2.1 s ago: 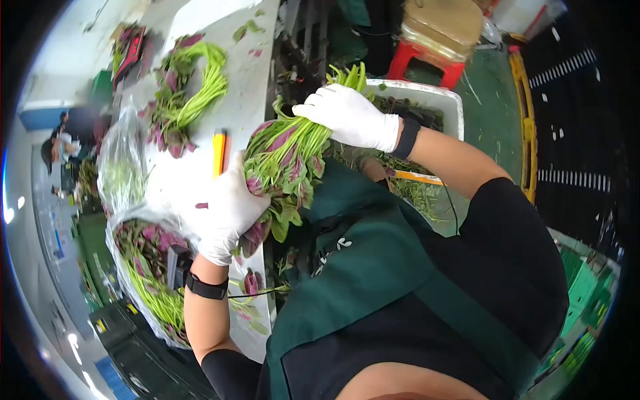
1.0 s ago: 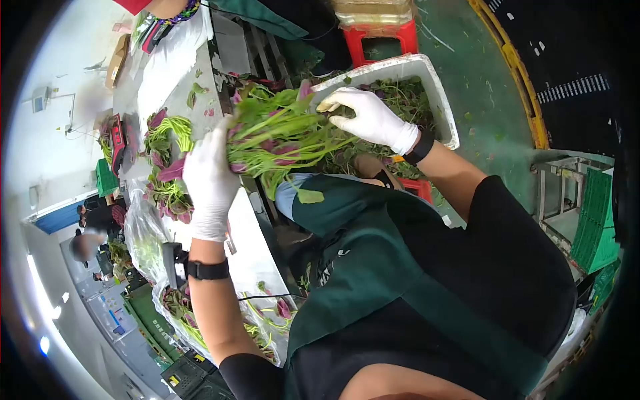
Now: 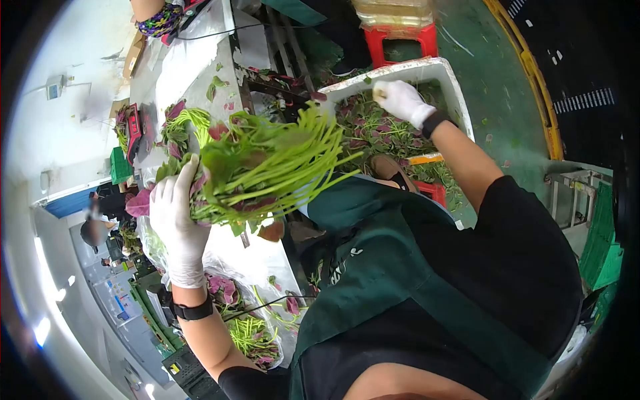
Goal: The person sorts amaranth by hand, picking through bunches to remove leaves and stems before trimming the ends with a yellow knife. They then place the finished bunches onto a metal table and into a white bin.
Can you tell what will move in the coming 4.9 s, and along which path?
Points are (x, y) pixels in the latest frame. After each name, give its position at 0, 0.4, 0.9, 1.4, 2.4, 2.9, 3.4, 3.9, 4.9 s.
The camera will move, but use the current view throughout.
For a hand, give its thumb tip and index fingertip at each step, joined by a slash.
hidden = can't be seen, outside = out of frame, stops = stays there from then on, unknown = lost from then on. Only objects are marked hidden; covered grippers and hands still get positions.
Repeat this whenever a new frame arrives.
bunch of green and purple amaranth: (250, 172) (239, 194) (232, 204) (231, 224) (237, 243) (209, 215) (231, 212) (210, 221) (200, 249)
left hand: (207, 195)/(192, 155) (215, 203)/(203, 170) (196, 224)/(180, 199) (195, 242)/(194, 238) (187, 263)/(185, 257) (160, 241)/(153, 202) (193, 227)/(190, 193) (186, 251)/(178, 222) (183, 281)/(176, 242)
right hand: (377, 98)/(375, 94) (268, 186)/(259, 160) (394, 105)/(392, 97) (267, 193)/(262, 183) (302, 193)/(308, 187) (294, 160)/(266, 133) (315, 172)/(312, 159) (338, 135)/(331, 124) (215, 184)/(219, 196)

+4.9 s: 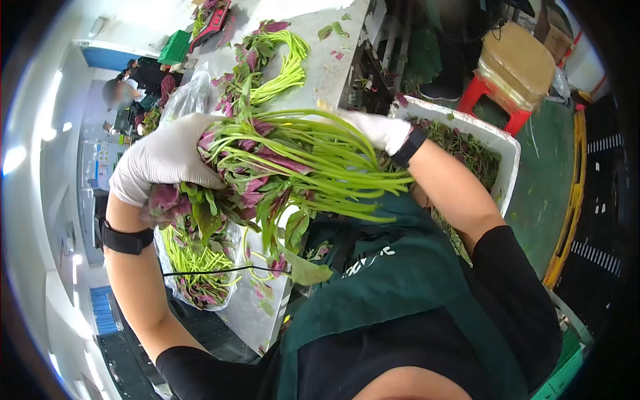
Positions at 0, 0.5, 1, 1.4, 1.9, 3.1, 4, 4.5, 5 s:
bunch of green and purple amaranth: (265, 162) (232, 188) (268, 193) (266, 198) (268, 200) (261, 203) (206, 185) (212, 200) (255, 213)
left hand: (223, 184)/(239, 139) (188, 202)/(204, 175) (254, 238)/(252, 232) (294, 241)/(298, 235) (295, 250)/(296, 245) (227, 253)/(235, 252) (293, 207)/(305, 200) (288, 246)/(274, 226) (310, 249)/(315, 235)
right hand: (317, 110)/(299, 125) (305, 204)/(276, 208) (283, 199)/(273, 212) (283, 207)/(273, 207) (286, 206)/(274, 207) (279, 230)/(271, 224) (252, 238)/(245, 219) (244, 253)/(232, 238) (275, 244)/(274, 235)

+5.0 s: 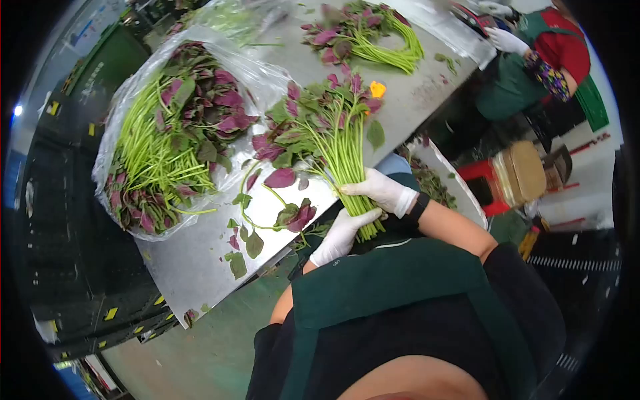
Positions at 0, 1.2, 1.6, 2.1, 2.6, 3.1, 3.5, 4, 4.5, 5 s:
bunch of green and purple amaranth: (330, 142) (326, 148) (292, 102) (310, 147) (310, 155) stops
single leafy amaranth stem: hidden hidden hidden hidden hidden hidden (326, 134) (303, 143) (409, 59) (336, 121)
left hand: (378, 212)/(380, 201) (365, 207)/(359, 189) (350, 181)/(341, 165) (353, 208)/(350, 190) (358, 214)/(348, 190) (359, 215)/(356, 199) (360, 211)/(355, 203) (359, 211)/(345, 193) (358, 211)/(352, 200) (359, 212)/(351, 200)
right hand: (341, 189)/(334, 178) (340, 195)/(330, 182) (326, 174)/(319, 154) (338, 180)/(331, 182) (334, 198)/(341, 192) (340, 198)/(358, 194) (323, 164)/(330, 173) (309, 187)/(309, 181) (407, 78)/(394, 83) (341, 154)/(342, 154)

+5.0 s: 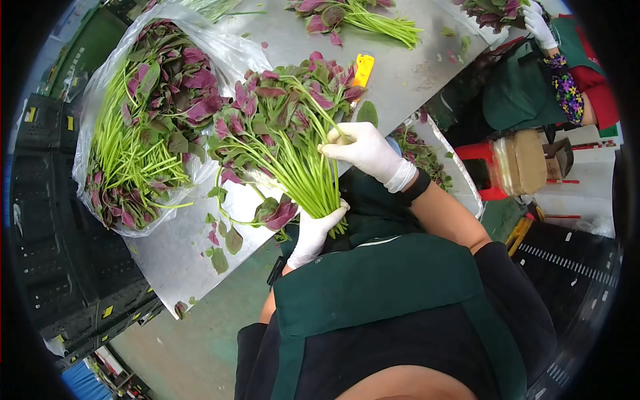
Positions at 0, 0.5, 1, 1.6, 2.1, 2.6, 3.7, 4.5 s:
single leafy amaranth stem: (318, 108) (341, 104) (313, 104) (402, 82) (446, 118) hidden hidden hidden
right hand: (323, 149)/(325, 147) (343, 133)/(337, 135) (317, 142)/(326, 133) (456, 50)/(436, 48) (456, 140)/(468, 134) (323, 160)/(333, 167) (309, 193)/(312, 188) (294, 154)/(298, 142)

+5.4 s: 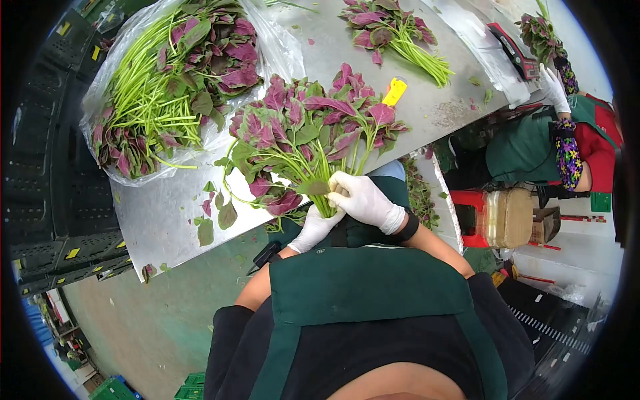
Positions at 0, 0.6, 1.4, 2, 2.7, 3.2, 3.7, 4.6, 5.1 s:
right hand: (332, 194)/(334, 190) (309, 167)/(313, 156) (326, 164)/(324, 159) (330, 157)/(326, 152) (410, 181)/(412, 175) (318, 211)/(320, 202) (363, 184)/(366, 192) (330, 124)/(333, 126) (335, 128)/(336, 119)

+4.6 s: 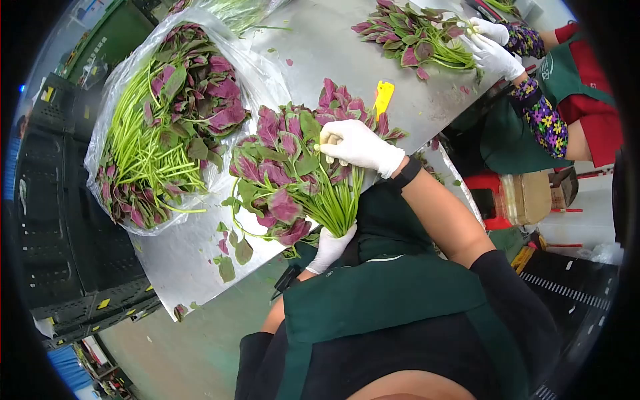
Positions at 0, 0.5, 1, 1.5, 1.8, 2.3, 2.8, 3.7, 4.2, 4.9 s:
bunch of green and purple amaranth: (310, 168) (311, 165) (310, 165) (317, 164) (315, 166) (315, 165) (315, 167) (332, 154) stops
right hand: (321, 149)/(325, 150) (327, 153)/(326, 144) (330, 141)/(326, 135) (426, 153)/(427, 147) (407, 183)/(409, 177) (362, 153)/(374, 152) (378, 152)/(379, 144) (356, 187)/(360, 145) (368, 188)/(368, 148) (378, 141)/(378, 131)

